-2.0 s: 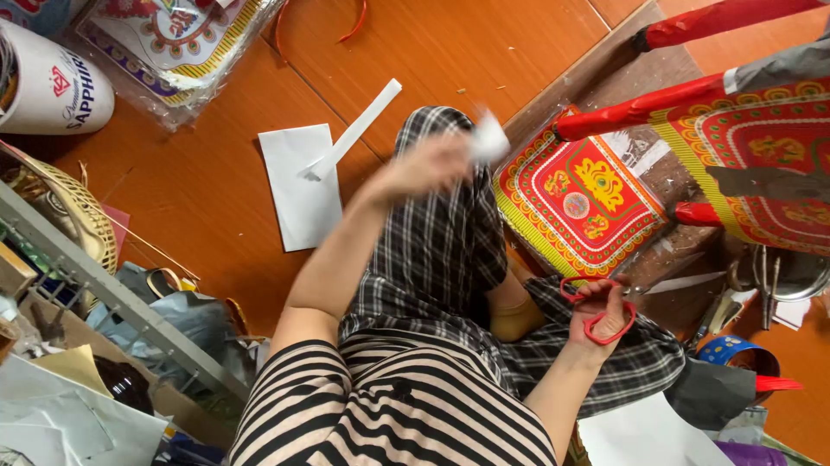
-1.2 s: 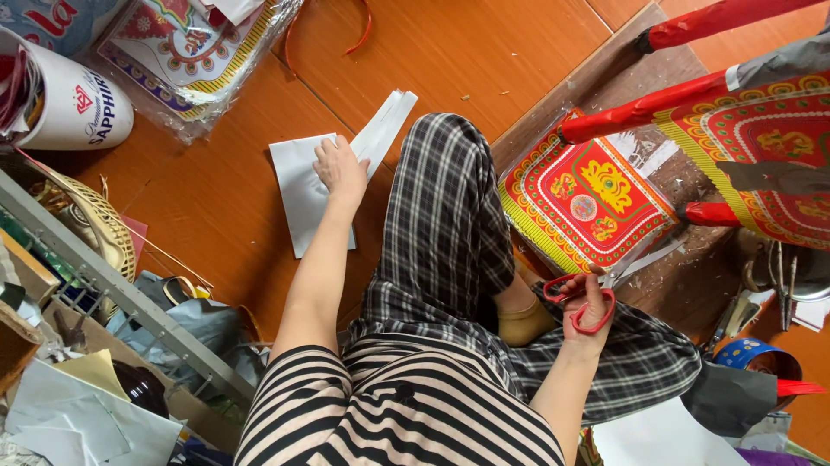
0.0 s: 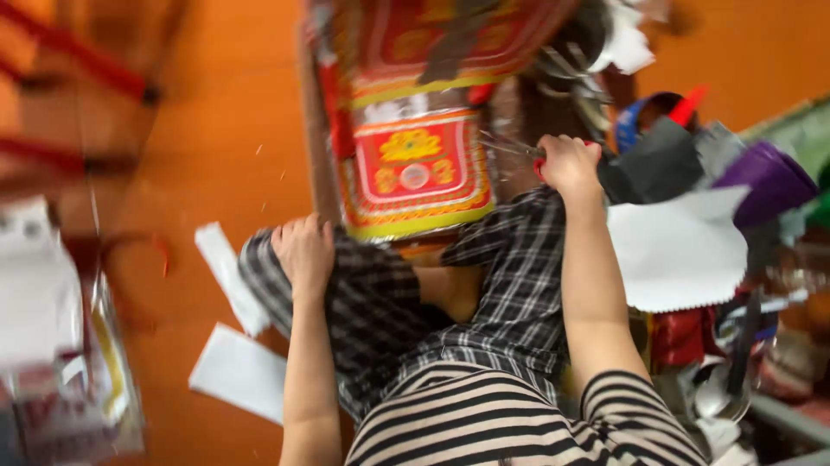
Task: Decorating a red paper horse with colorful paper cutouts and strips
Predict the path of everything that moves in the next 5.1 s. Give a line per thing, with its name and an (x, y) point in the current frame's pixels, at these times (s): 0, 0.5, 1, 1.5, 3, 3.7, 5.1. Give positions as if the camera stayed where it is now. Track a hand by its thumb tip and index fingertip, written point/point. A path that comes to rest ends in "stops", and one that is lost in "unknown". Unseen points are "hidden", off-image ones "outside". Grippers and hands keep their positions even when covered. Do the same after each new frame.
red-handled scissors: (534, 155) (552, 155) (577, 166) stops
slit white paper strip: hidden hidden hidden hidden (225, 265) (208, 230) (438, 130)
left hand: (330, 225)/(319, 217) (350, 221)/(339, 215) (358, 199)/(357, 205) (318, 198)/(314, 202) (230, 246)/(235, 239) (206, 214)/(201, 232) (434, 136)/(423, 94)
right hand: (548, 163)/(541, 148) (559, 159)/(560, 146) (544, 153)/(548, 148) (535, 154)/(539, 149) outside (447, 287)/(443, 282) (467, 76)/(472, 78)

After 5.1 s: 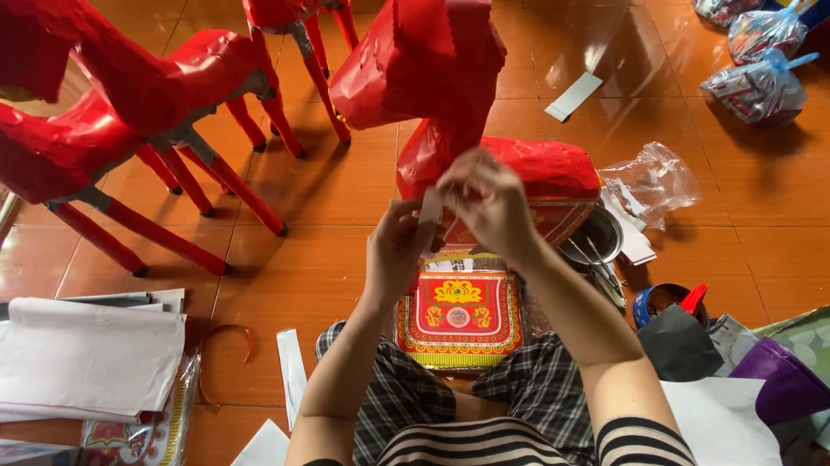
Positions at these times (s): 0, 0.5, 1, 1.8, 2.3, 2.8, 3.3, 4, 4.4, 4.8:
slit white paper strip: (429, 217) (430, 138) (433, 147) hidden hidden hidden hidden hidden hidden (416, 138)
black paper sheet: (680, 343) (680, 343) (680, 343) (680, 343) (679, 336) (754, 373) (745, 376) (718, 378) stops
colorful feathered paper cutout: hidden hidden hidden hidden hidden hidden hidden (659, 302) (673, 316) (529, 346)
left hand: (430, 225)/(425, 204) (409, 141)/(367, 95) (430, 81)/(393, 13) (435, 349)/(436, 343) (593, 424)/(624, 420) outside (594, 370)/(601, 365) (588, 357)/(589, 348) (586, 357)/(589, 346) (527, 346)/(525, 343)
right hand: (438, 187)/(439, 187) (431, 85)/(456, 84) (437, 87)/(483, 31) (620, 355)/(616, 352) (617, 340)/(617, 334) (754, 412)/(771, 408) (694, 337)/(695, 328) (651, 304)/(644, 309) (659, 318)/(655, 322) (540, 345)/(536, 346)

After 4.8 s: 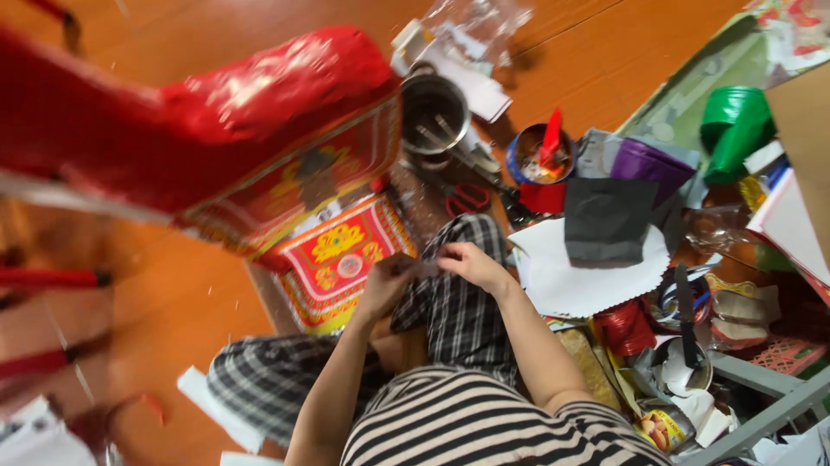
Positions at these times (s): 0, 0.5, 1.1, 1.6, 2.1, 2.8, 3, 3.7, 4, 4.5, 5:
colorful feathered paper cutout: (427, 268) (414, 217) (422, 125) (401, 143) (365, 256) (333, 261) (329, 260) (288, 176) (107, 16) outside outside
red paper horse with decorated saddle: (266, 129) (266, 129) (266, 129) (266, 129) (266, 129) (266, 129) (266, 129) (266, 129) (266, 129) (240, 84) (243, 85)
left hand: (424, 270)/(423, 267) (363, 273)/(338, 243) (446, 294)/(438, 255) (410, 308)/(401, 266) (360, 271)/(347, 246) (344, 267)/(335, 268) (335, 268)/(327, 270) (192, 252)/(141, 241) (76, 138)/outside (34, 5)/outside (23, 7)/outside
right hand: (437, 262)/(434, 264) (420, 215)/(424, 209) (430, 125)/(428, 123) (390, 160)/(397, 140) (368, 247)/(368, 240) (334, 276)/(333, 275) (340, 267)/(340, 257) (285, 172)/(276, 173) (10, 31)/(88, 35) outside outside

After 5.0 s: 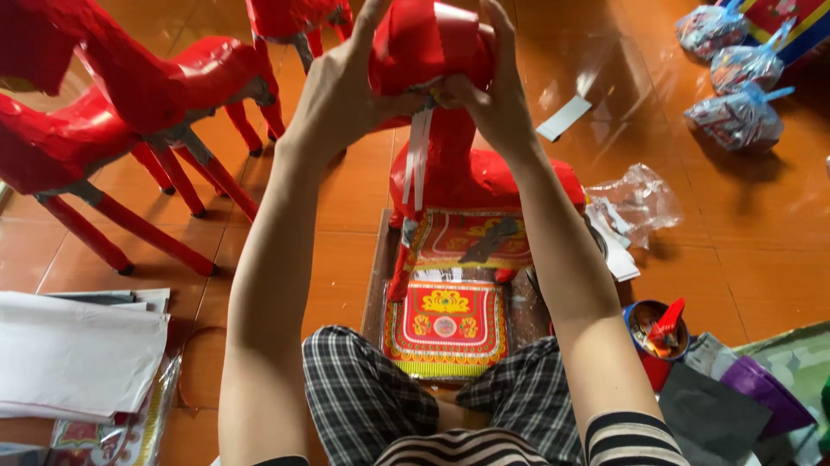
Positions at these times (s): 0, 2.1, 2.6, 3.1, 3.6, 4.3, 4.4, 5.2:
colorful feathered paper cutout: (434, 93) (426, 127) stops
red paper horse with decorated saddle: (473, 185) (504, 212) stops
left hand: (421, 103)/outside (327, 449)/(339, 422) (322, 354)/(321, 348) (229, 432)/(212, 429) (272, 433)/(252, 426) outside outside (334, 328)/(329, 335)
right hand: (452, 88)/(486, 4) (583, 343)/(566, 330) (576, 341)/(575, 342) (577, 322)/(582, 330) (563, 321)/(558, 322) (570, 326)/(560, 324) (570, 333)/(563, 325) (571, 338)/(555, 331)

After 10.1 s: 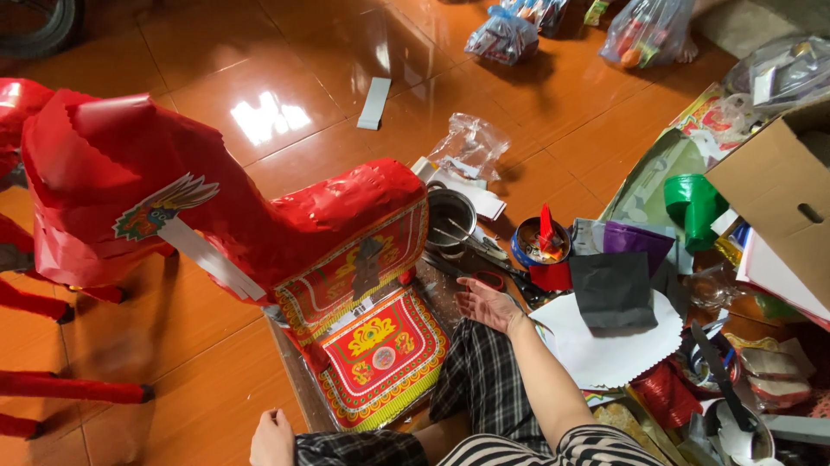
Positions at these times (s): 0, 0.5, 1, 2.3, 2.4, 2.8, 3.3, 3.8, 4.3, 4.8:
left hand: (279, 408)/(276, 412) (280, 411)/(279, 417) (280, 410)/(278, 415) (325, 341)/(298, 329) (326, 338)/(303, 332) (325, 337)/(310, 334) (271, 416)/(250, 408) outside outside outside
right hand: (471, 282)/(458, 278) (472, 283)/(458, 279) (472, 281)/(459, 278) (462, 292)/(459, 284) (462, 296)/(457, 286) (466, 293)/(460, 286) (472, 293)/(467, 290) (455, 275)/(451, 276) (450, 278)/(442, 279) (447, 283)/(440, 282)

